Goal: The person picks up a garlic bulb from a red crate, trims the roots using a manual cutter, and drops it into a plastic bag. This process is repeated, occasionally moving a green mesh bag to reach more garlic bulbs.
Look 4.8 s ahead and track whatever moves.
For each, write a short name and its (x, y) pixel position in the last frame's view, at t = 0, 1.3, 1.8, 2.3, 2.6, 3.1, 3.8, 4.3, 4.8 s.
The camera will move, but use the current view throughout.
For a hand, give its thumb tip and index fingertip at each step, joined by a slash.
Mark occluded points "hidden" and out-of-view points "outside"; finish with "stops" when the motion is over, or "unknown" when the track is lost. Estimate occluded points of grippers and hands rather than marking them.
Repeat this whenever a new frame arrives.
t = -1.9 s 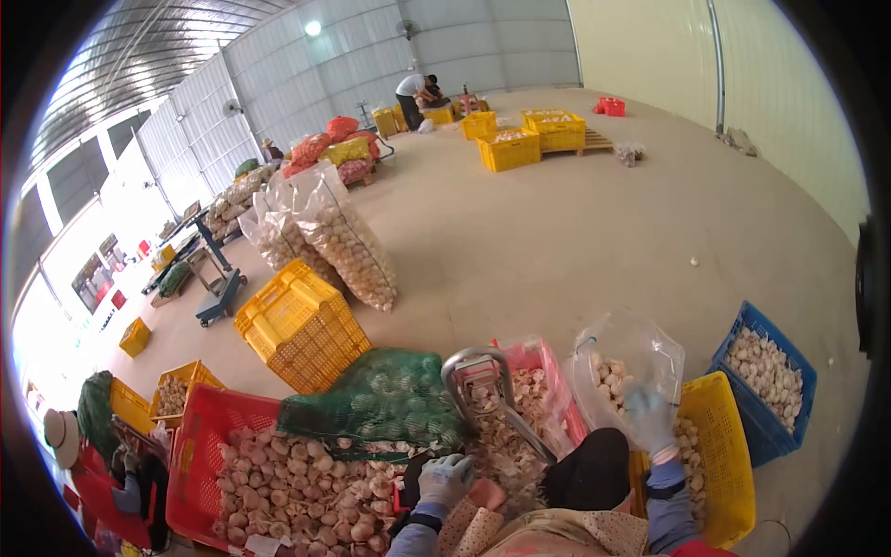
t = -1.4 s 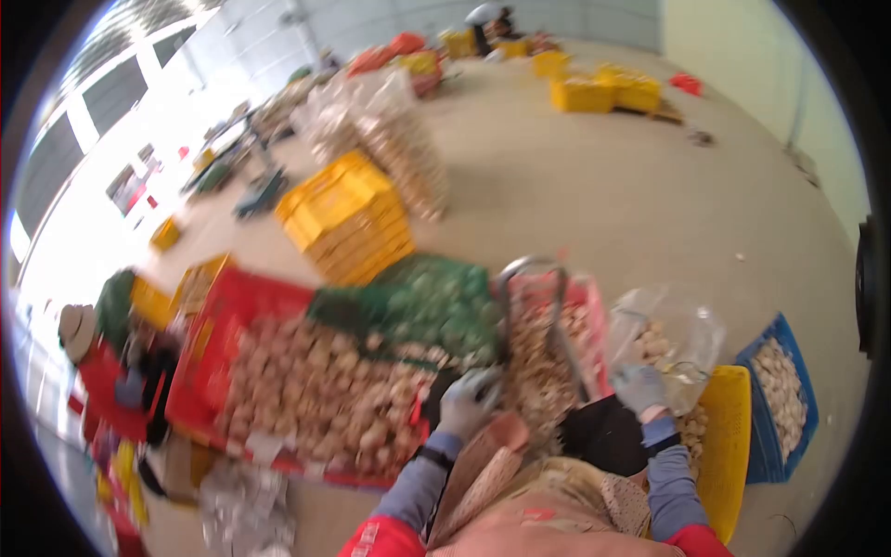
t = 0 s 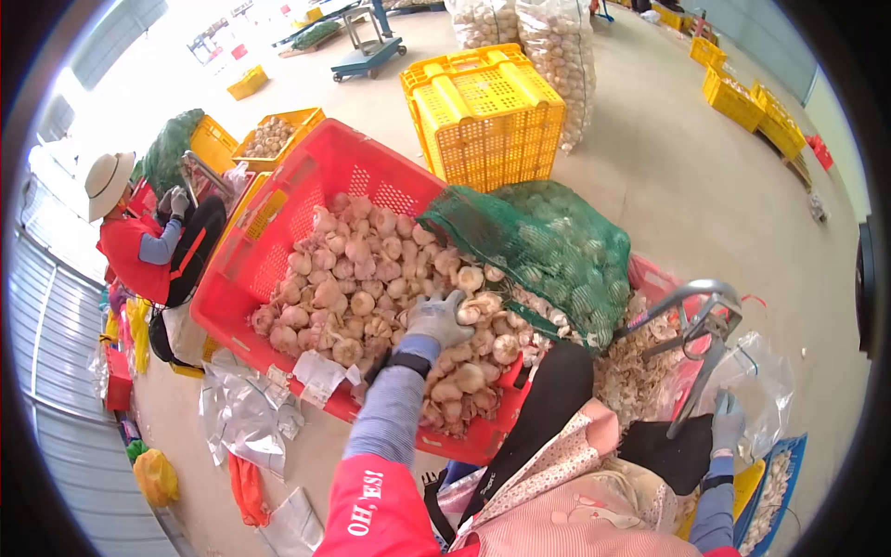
garlic bulb: hidden hidden hidden hidden (639, 368) (763, 522) hidden hidden hidden
left hand: (470, 330)/(456, 295) (441, 295)/(419, 287) (441, 285)/(433, 269) (420, 283)/(428, 282) (594, 390)/(613, 352) (729, 505)/(744, 489) (410, 234)/(394, 219) (385, 246)/(375, 243) (400, 268)/(400, 270)
right hand: (723, 394)/(722, 394) (728, 404)/(729, 402) (727, 406)/(728, 402) (729, 406)/(729, 404) (723, 410)/(724, 409) (712, 425)/(714, 425) (720, 402)/(720, 402) stops

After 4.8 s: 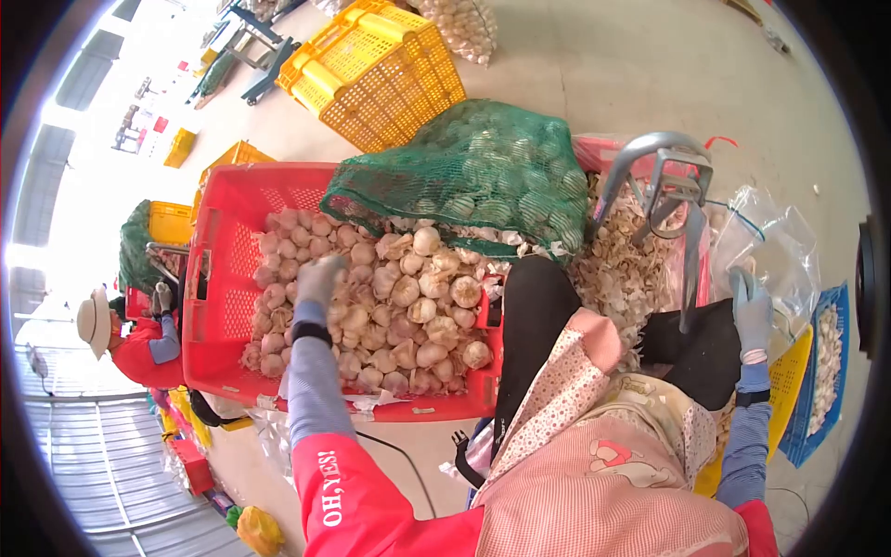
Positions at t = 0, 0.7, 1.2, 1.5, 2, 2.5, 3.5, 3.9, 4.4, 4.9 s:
clear plastic bag of garlic: (766, 259) (765, 260) (786, 284) (768, 268) stops
garlic bulb: hidden hidden (777, 390) (796, 428) hidden hidden hidden hidden hidden hidden
garlic bulb: hidden hidden hidden hidden hidden hidden hidden hidden (443, 291) (444, 271)
left hand: (335, 259)/(340, 259) (369, 337)/(355, 295) (807, 417)/(809, 368) (730, 399)/(740, 366) (728, 449)/(747, 423) (708, 446)/(732, 424) (615, 244)/(646, 228) (708, 376)/(729, 359) (426, 300)/(420, 283) (452, 284)/(433, 255)
right hand: (738, 276)/(739, 271) (739, 278)/(739, 272) (784, 401)/(800, 364) (802, 359)/(788, 329) (832, 342)/(832, 307) (806, 324)/(802, 297) (564, 414)/(564, 376) (527, 423)/(523, 390) (605, 362)/(600, 341) (658, 370)/(657, 347)

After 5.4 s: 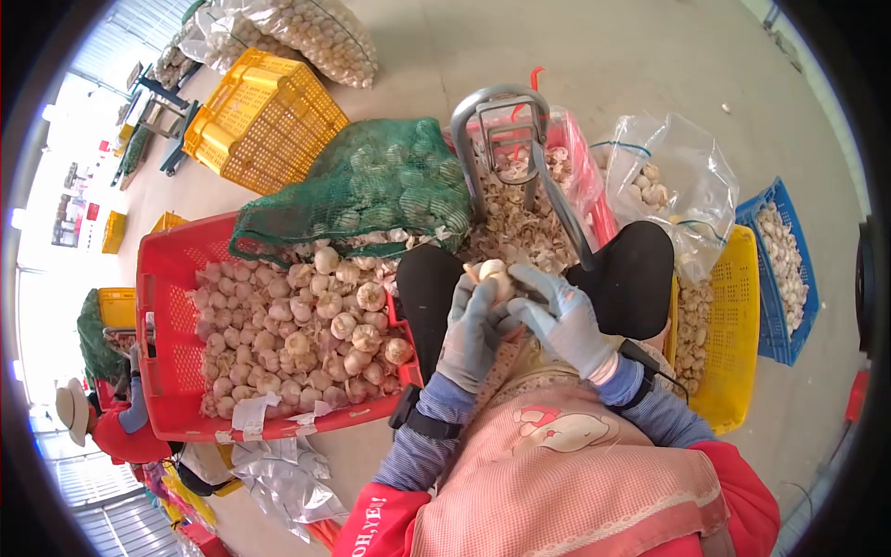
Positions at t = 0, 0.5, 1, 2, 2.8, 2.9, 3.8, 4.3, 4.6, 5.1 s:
garlic bulb: (493, 277) (562, 285) (555, 317) (587, 318) (560, 321) (500, 297) (515, 209) (517, 203) (521, 225) (669, 271)
left hand: (485, 284)/(491, 266) (566, 307)/(562, 256) (540, 330)/(542, 295) (574, 406)/(591, 245) (564, 356)/(559, 282) (509, 317)/(489, 256) (528, 216)/(510, 194) (522, 207)/(519, 196) (534, 239)/(518, 210) (513, 302)/(510, 271)
right hand: (515, 307)/(518, 271) (578, 298)/(573, 271) (571, 305)/(542, 319) (437, 335)/(419, 346) (429, 372)/(415, 373) (474, 352)/(471, 345) (576, 247)/(572, 251) (572, 246)/(577, 244) (565, 232)/(575, 209) (675, 272)/(670, 254)

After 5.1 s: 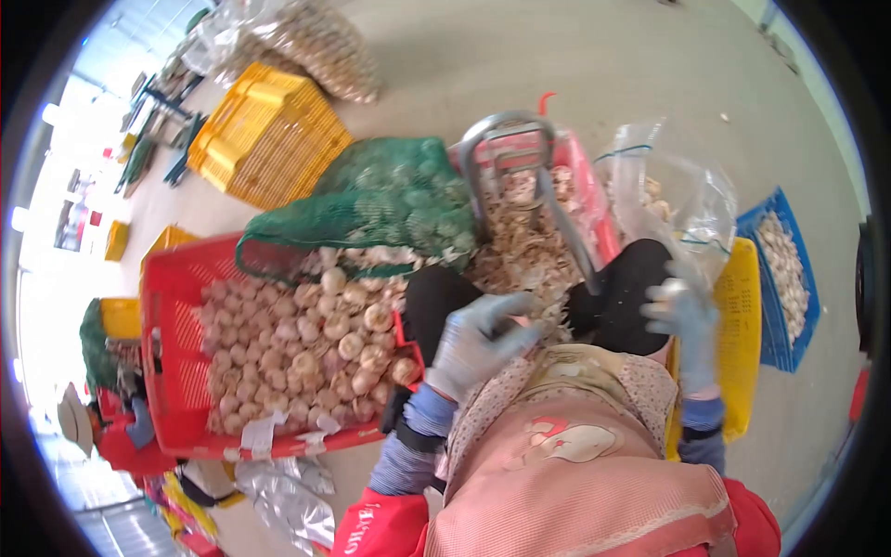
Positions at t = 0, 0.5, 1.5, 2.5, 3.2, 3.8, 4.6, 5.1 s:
garlic bulb: hidden hidden (528, 228) (560, 278) (504, 275) (516, 247) (643, 205) hidden
left hand: (522, 326)/(519, 296) (365, 337)/(348, 326) (529, 241)/(524, 217) (567, 317)/(563, 310) (502, 278)/(496, 255) (505, 241)/(520, 242) (641, 207)/(636, 197) (359, 301)/(353, 289)
right hand: (678, 293)/(673, 275) (619, 278)/(623, 252) (583, 273)/(583, 264) (578, 261)/(560, 260) (606, 243)/(604, 228) (556, 245)/(565, 238) (561, 254)/(562, 231) (557, 244)/(566, 225)

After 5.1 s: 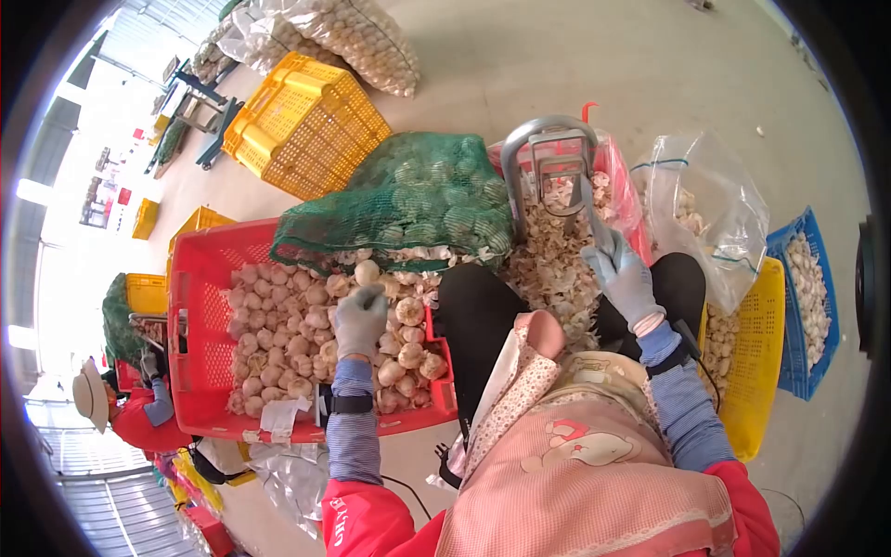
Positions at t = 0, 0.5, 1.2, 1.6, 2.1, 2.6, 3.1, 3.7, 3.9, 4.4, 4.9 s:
garlic bulb: (376, 292) (432, 297) (562, 235) (565, 231) (573, 286) (588, 320) (572, 335) (541, 280) (544, 245) (560, 265) (599, 309)
left hand: (391, 294)/(387, 282) (450, 308)/(439, 280) (573, 245)/(561, 227) (575, 239)/(566, 229) (573, 281)/(573, 273) (595, 338)/(585, 290) (587, 352)/(571, 317) (555, 289)/(541, 266) (564, 252)/(545, 240) (571, 280)/(558, 243) (572, 328)/(576, 293)
right hand: (592, 252)/(602, 233) (593, 260)/(599, 249) (614, 275)/(609, 274) (613, 275)/(613, 268) (598, 300)/(607, 261) (599, 299)/(595, 295) (583, 320)/(582, 314) (603, 260)/(624, 229) (615, 258)/(610, 246) (601, 267)/(613, 225) (617, 287)/(584, 298)

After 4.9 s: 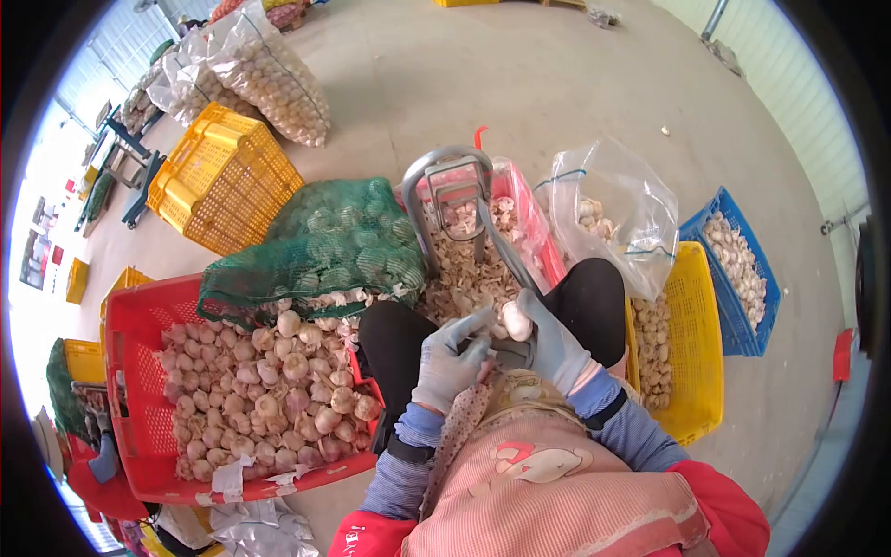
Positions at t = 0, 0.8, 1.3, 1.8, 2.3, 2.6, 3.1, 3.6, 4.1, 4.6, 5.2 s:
garlic bulb: (515, 320) (512, 337) (518, 337) (535, 307) (521, 353) (523, 347) (490, 347) (532, 349) (589, 289) hidden hidden
garlic bulb: hidden hidden hidden hidden hidden hidden hidden hidden hidden (303, 330) (354, 330)
left hand: (492, 344)/(490, 310) (481, 337)/(460, 306) (484, 340)/(489, 337) (537, 391)/(531, 387) (504, 355)/(505, 357) (508, 355)/(493, 331) (500, 362)/(480, 326) (489, 349)/(489, 338) (415, 337)/(412, 328) (322, 341)/(303, 319) (322, 349)/(344, 319)
right hand: (528, 296)/(499, 313) (499, 360)/(514, 307) (532, 337)/(514, 320) (543, 311)/(523, 305) (530, 331)/(514, 343) (534, 317)/(518, 338) (532, 341)/(533, 318) (548, 317)/(507, 345) (614, 267)/(571, 276) (587, 254)/(553, 259) (686, 257)/(680, 264)

